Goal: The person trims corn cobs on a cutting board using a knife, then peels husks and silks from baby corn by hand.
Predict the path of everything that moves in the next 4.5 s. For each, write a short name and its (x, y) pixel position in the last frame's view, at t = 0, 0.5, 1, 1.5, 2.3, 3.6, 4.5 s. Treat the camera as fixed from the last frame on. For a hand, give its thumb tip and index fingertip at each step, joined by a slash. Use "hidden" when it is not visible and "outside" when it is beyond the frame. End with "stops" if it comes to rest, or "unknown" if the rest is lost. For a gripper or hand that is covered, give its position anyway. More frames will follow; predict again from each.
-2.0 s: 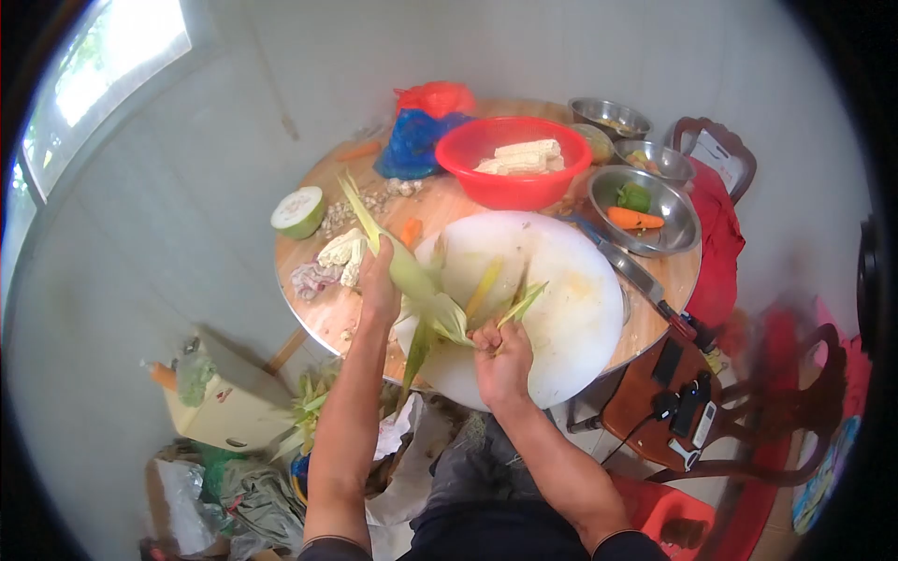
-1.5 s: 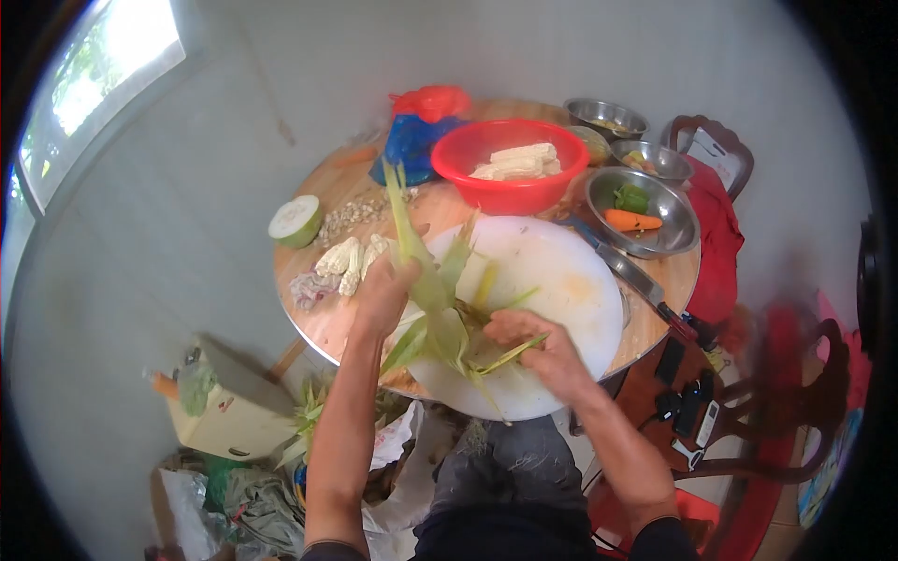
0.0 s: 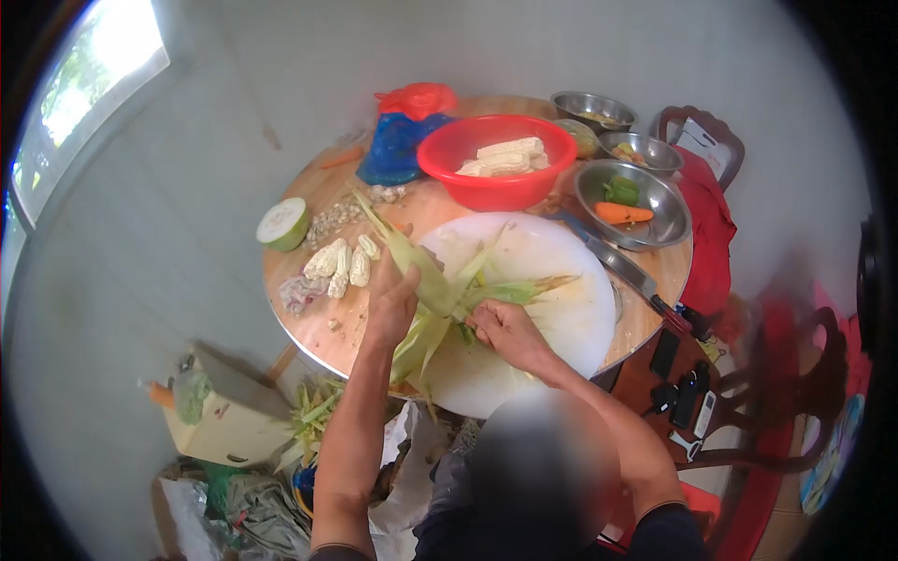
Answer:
ear of white corn: (418, 269) (451, 266) (455, 261) (460, 260) (465, 248) (457, 227) (468, 228)
bunch of green corn husks: (446, 306) (470, 323) (473, 323) (478, 316) (488, 290) (480, 287) (480, 284)
left hand: (418, 265)/(416, 238) (473, 283)/(457, 237) (468, 276)/(462, 239) (459, 242)/(463, 230) (428, 210)/(447, 208) (473, 246)/(453, 217) (459, 246)/(450, 212)
right hand: (473, 310)/(472, 326) (468, 245)/(465, 238) (469, 236)/(470, 231) (463, 219)/(468, 216) (503, 218)/(494, 222) (493, 230)/(486, 226) (489, 193)/(481, 206)

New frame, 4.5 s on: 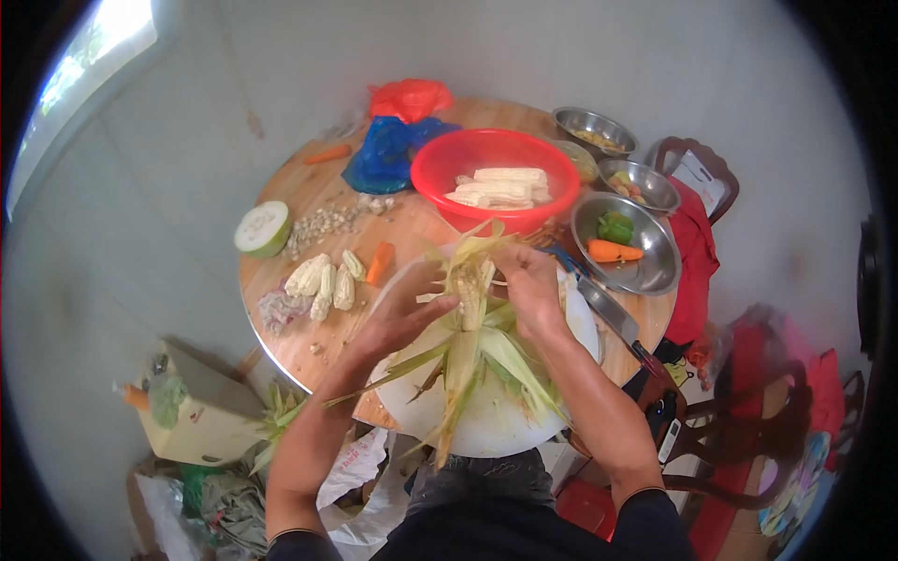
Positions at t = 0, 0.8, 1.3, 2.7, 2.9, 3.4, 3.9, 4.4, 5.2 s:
ear of white corn: (470, 283) (456, 284) (443, 281) (432, 274) (410, 254) (388, 226) (371, 226) (356, 230) (469, 273)
bunch of green corn husks: (477, 344) (478, 341) (474, 329) (467, 319) (451, 299) (425, 269) (406, 282) (397, 287) (483, 342)
left hand: (460, 306)/(450, 260) (472, 292)/(460, 268) (463, 293)/(451, 273) (450, 268)/(435, 260) (424, 245)/(407, 241) (404, 220)/(386, 211) (385, 221)/(366, 212) (374, 228)/(360, 220) (494, 297)/(480, 267)
right hand: (495, 247)/(485, 259) (510, 277)/(505, 279) (503, 372)/(499, 358) (499, 329)/(502, 321) (515, 353)/(511, 354) (446, 424)/(440, 426) (324, 477)/(326, 474) (296, 472)/(278, 460) (480, 265)/(489, 253)

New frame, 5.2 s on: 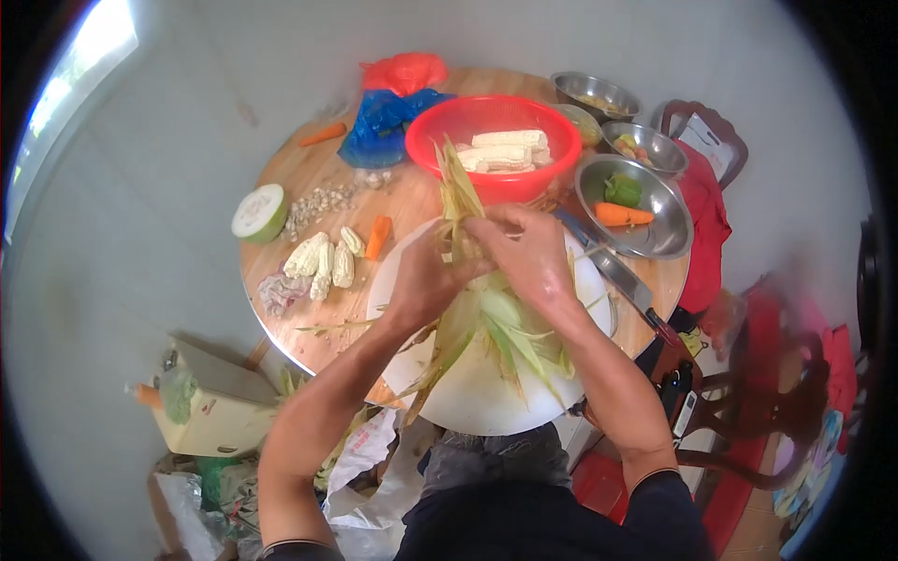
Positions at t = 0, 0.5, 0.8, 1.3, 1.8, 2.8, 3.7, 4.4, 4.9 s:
ear of white corn: (464, 238) (445, 242) (415, 241) (433, 232) (477, 261) (405, 267) (415, 272) (441, 285) (449, 276)
bunch of green corn husks: (484, 311) (471, 303) (447, 276) (463, 286) (495, 322) (471, 300) (463, 295) (504, 293) (503, 285)
left hand: (493, 263)/(477, 232) (463, 243)/(460, 222) (407, 223)/(414, 222) (453, 236)/(448, 224) (489, 287)/(478, 240) (383, 251)/(388, 231) (439, 286)/(416, 224) (457, 290)/(454, 252) (459, 285)/(449, 261)
right hand: (475, 228)/(486, 216) (503, 226)/(487, 228) (493, 273)/(478, 272) (512, 281)/(512, 252) (495, 220)/(489, 247) (516, 303)/(497, 294) (455, 320)/(469, 266) (495, 286)/(491, 276) (487, 281)/(496, 266)

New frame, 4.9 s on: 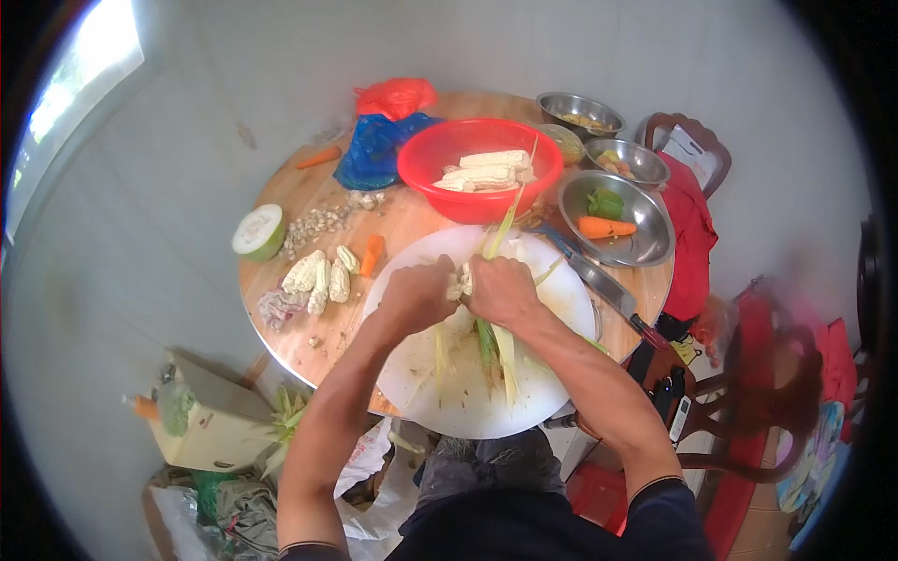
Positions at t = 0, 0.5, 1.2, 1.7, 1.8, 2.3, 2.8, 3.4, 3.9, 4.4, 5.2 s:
ear of white corn: (438, 288) (396, 291) (235, 363) (341, 338) (345, 339) (392, 324) (466, 325) (472, 344) (480, 357) stops
cleaver with red handle: (613, 293) (613, 293) (613, 293) (613, 293) (613, 293) (613, 293) (606, 286) (612, 295) (501, 318) (492, 329) (486, 332)
bunch of green corn husks: (491, 299) (492, 274) (308, 431) stops
left hand: (447, 295)/(438, 274) (429, 306)/(420, 271) (186, 341)/(219, 318) (295, 325)/(325, 312) (297, 326)/(326, 313) (353, 313)/(370, 306) (461, 343)/(444, 314) (465, 366)/(462, 335) (475, 381)/(470, 352) stops
right hand: (474, 292)/(482, 278) (479, 280)/(482, 259) (277, 391)/(268, 348) (474, 314)/(497, 307) (466, 318)/(483, 312) (422, 332)/(423, 315) (618, 310)/(619, 295) (635, 319)/(640, 309) (538, 354)/(549, 355) (530, 365)/(542, 364) (522, 370)/(537, 372)

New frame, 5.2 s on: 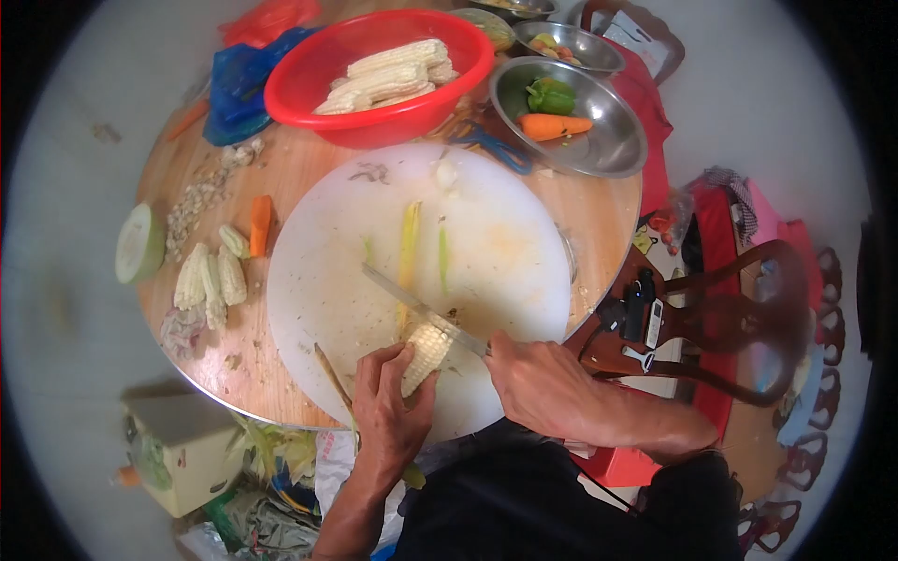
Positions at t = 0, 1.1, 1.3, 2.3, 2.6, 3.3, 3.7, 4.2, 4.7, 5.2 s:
ear of white corn: (424, 352) (422, 353) (369, 349) (440, 365) (407, 354) (406, 347) (391, 352) (418, 355) (402, 353) (421, 388)
cleaver with red handle: (428, 313) (439, 298) (516, 246) (505, 240) stops
left hand: (427, 376)/(411, 350) (424, 399)/(385, 341) (390, 384)/(353, 342) (427, 383)/(428, 333) (380, 365)/(404, 319) (387, 357)/(411, 321) (407, 363)/(392, 320) (438, 367)/(393, 342) (432, 368)/(376, 340) (456, 390)/(406, 357)
right hand: (492, 366)/(513, 362) (502, 350)/(516, 343) (551, 299)/(562, 297) (454, 374)/(480, 357) (480, 429)/(476, 425) (480, 378)/(477, 365) (487, 392)/(490, 405) (435, 371)/(438, 332) (465, 369)/(461, 368) (448, 378)/(442, 358)

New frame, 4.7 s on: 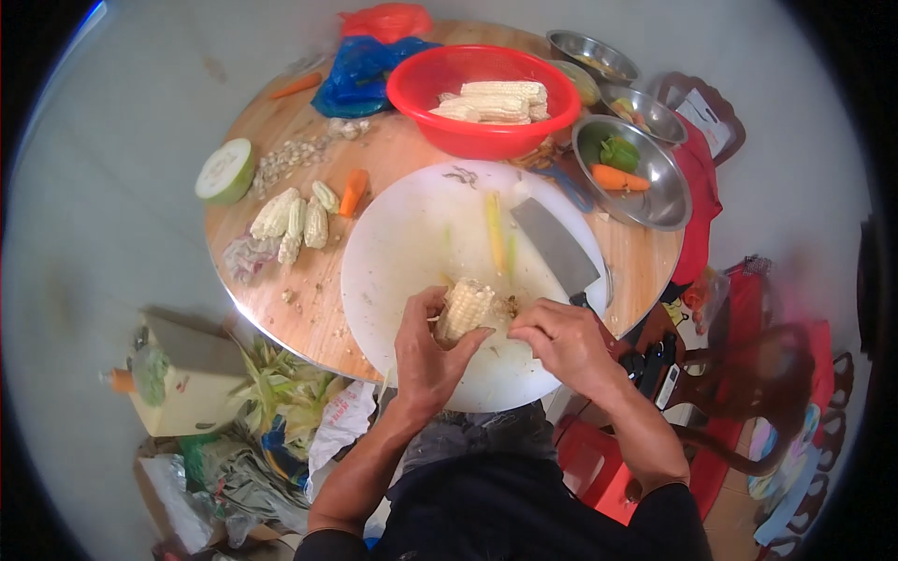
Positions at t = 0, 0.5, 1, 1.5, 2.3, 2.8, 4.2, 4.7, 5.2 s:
ear of white corn: (464, 311) (476, 338) (485, 340) (490, 338) (493, 341) (493, 334) (469, 332) (477, 334) (482, 329)
left hand: (485, 332)/(448, 295) (500, 355)/(473, 308) (496, 361)/(479, 313) (500, 368)/(479, 314) (475, 331)/(501, 324) (524, 373)/(494, 316) (453, 341)/(464, 291) (474, 353)/(465, 298) (481, 346)/(471, 294)
right hand: (515, 333)/(513, 331) (503, 331)/(502, 314) (512, 329)/(513, 318) (537, 305)/(525, 302) (518, 340)/(519, 347) (507, 333)/(515, 326) (510, 356)/(509, 334) (509, 344)/(525, 336) (520, 344)/(536, 343)

